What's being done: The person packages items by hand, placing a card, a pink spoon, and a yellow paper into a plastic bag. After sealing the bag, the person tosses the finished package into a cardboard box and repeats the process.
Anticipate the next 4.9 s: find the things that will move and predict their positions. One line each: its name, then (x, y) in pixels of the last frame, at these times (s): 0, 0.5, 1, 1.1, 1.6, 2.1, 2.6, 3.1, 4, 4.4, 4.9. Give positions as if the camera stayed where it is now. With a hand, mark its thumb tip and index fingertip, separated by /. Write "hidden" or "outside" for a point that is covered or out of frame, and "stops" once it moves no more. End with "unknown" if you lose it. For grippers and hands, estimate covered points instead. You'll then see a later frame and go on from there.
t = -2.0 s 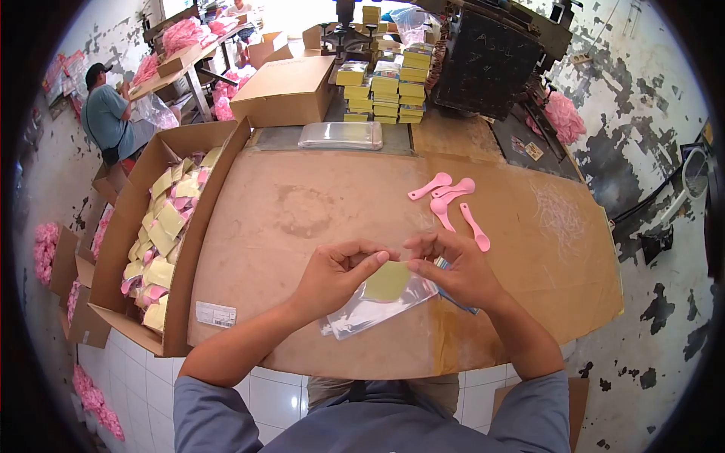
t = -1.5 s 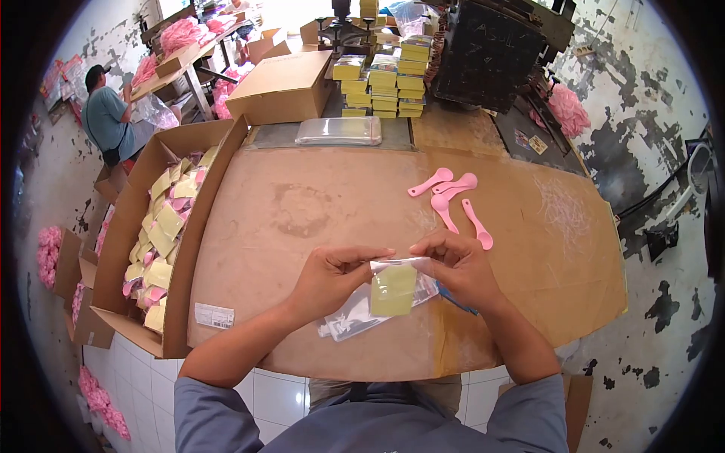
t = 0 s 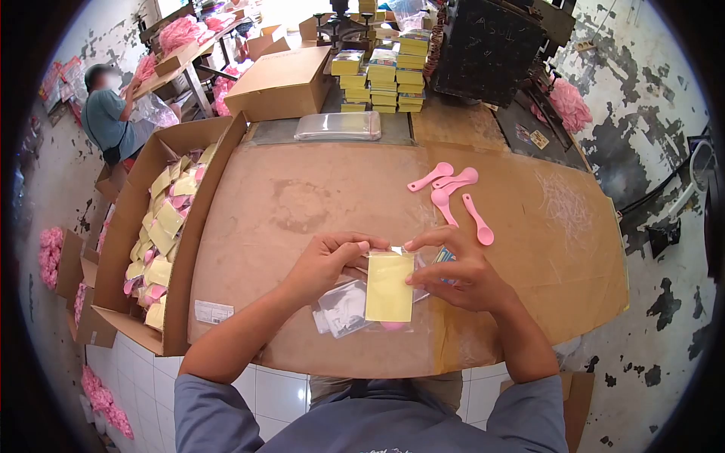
clear packet with yellow card and pink spoon: (390, 288) (400, 262) (401, 269) (401, 267) (393, 260) (391, 261) (390, 241) (396, 250) hidden hidden hidden
clear plastic bag: (346, 309) (346, 309) (346, 309) (346, 309) (346, 309) (346, 309) (346, 309) (346, 309) (346, 309) (368, 297) (322, 285)
blue picture card: (446, 263) (446, 263) (446, 263) (446, 263) (446, 263) (446, 263) (446, 263) (451, 269) (455, 276) (455, 274) (400, 284)
left hand: (362, 244)/(382, 245) (390, 283)/(382, 221) (387, 295)/(394, 248) (387, 292)/(393, 248) (382, 285)/(392, 248) (380, 285)/(392, 247) (379, 269)/(383, 232) (377, 255)/(383, 247) (391, 288)/(390, 264) (382, 275)/(379, 266) (366, 247)/(367, 244)
right hand: (423, 287)/(412, 281) (422, 263)/(423, 258) (437, 252)/(441, 247) (440, 254)/(444, 248) (417, 274)/(421, 276) (415, 278)/(418, 278) (422, 279)/(425, 254) (410, 263)/(409, 238) (467, 282)/(468, 258) (471, 269)/(473, 257) (420, 281)/(414, 270)

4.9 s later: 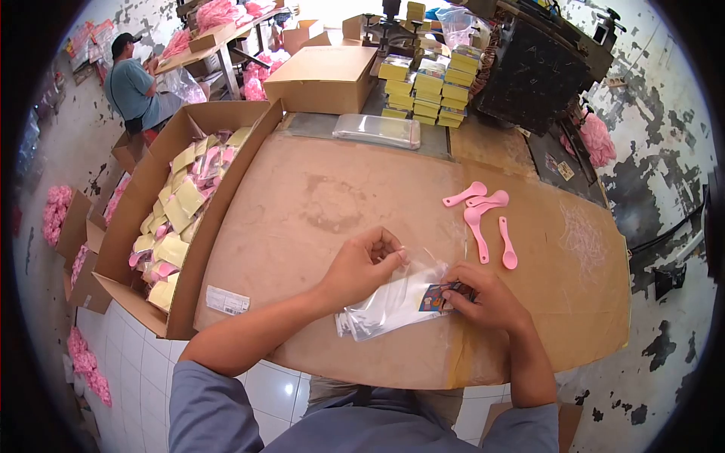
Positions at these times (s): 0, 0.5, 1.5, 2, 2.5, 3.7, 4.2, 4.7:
clear plastic bag: (392, 294) (397, 293) (359, 296) (339, 309) (336, 290) (338, 285) (346, 291) (350, 292)
blue picture card: (442, 298) (450, 273) (431, 269) (390, 299) (390, 296) (392, 298) (394, 302) (396, 304)
pink plastic spoon: (506, 242) (506, 242) (506, 242) (506, 242) (500, 237) (498, 238) (512, 234) (461, 267)
left hand: (401, 256)/(401, 253) (415, 266)/(416, 270) (414, 269)/(413, 268) (412, 269)/(412, 265) (410, 273)/(407, 268) (409, 275)/(408, 271) (412, 274)/(411, 271) (414, 277)/(414, 273)
right hand: (449, 296)/(444, 285) (458, 272)/(461, 255) (456, 268)/(464, 250) (427, 295)/(427, 280) (494, 242)/(497, 229) (500, 242)/(499, 228) (510, 233)/(515, 222) (470, 257)/(490, 231)

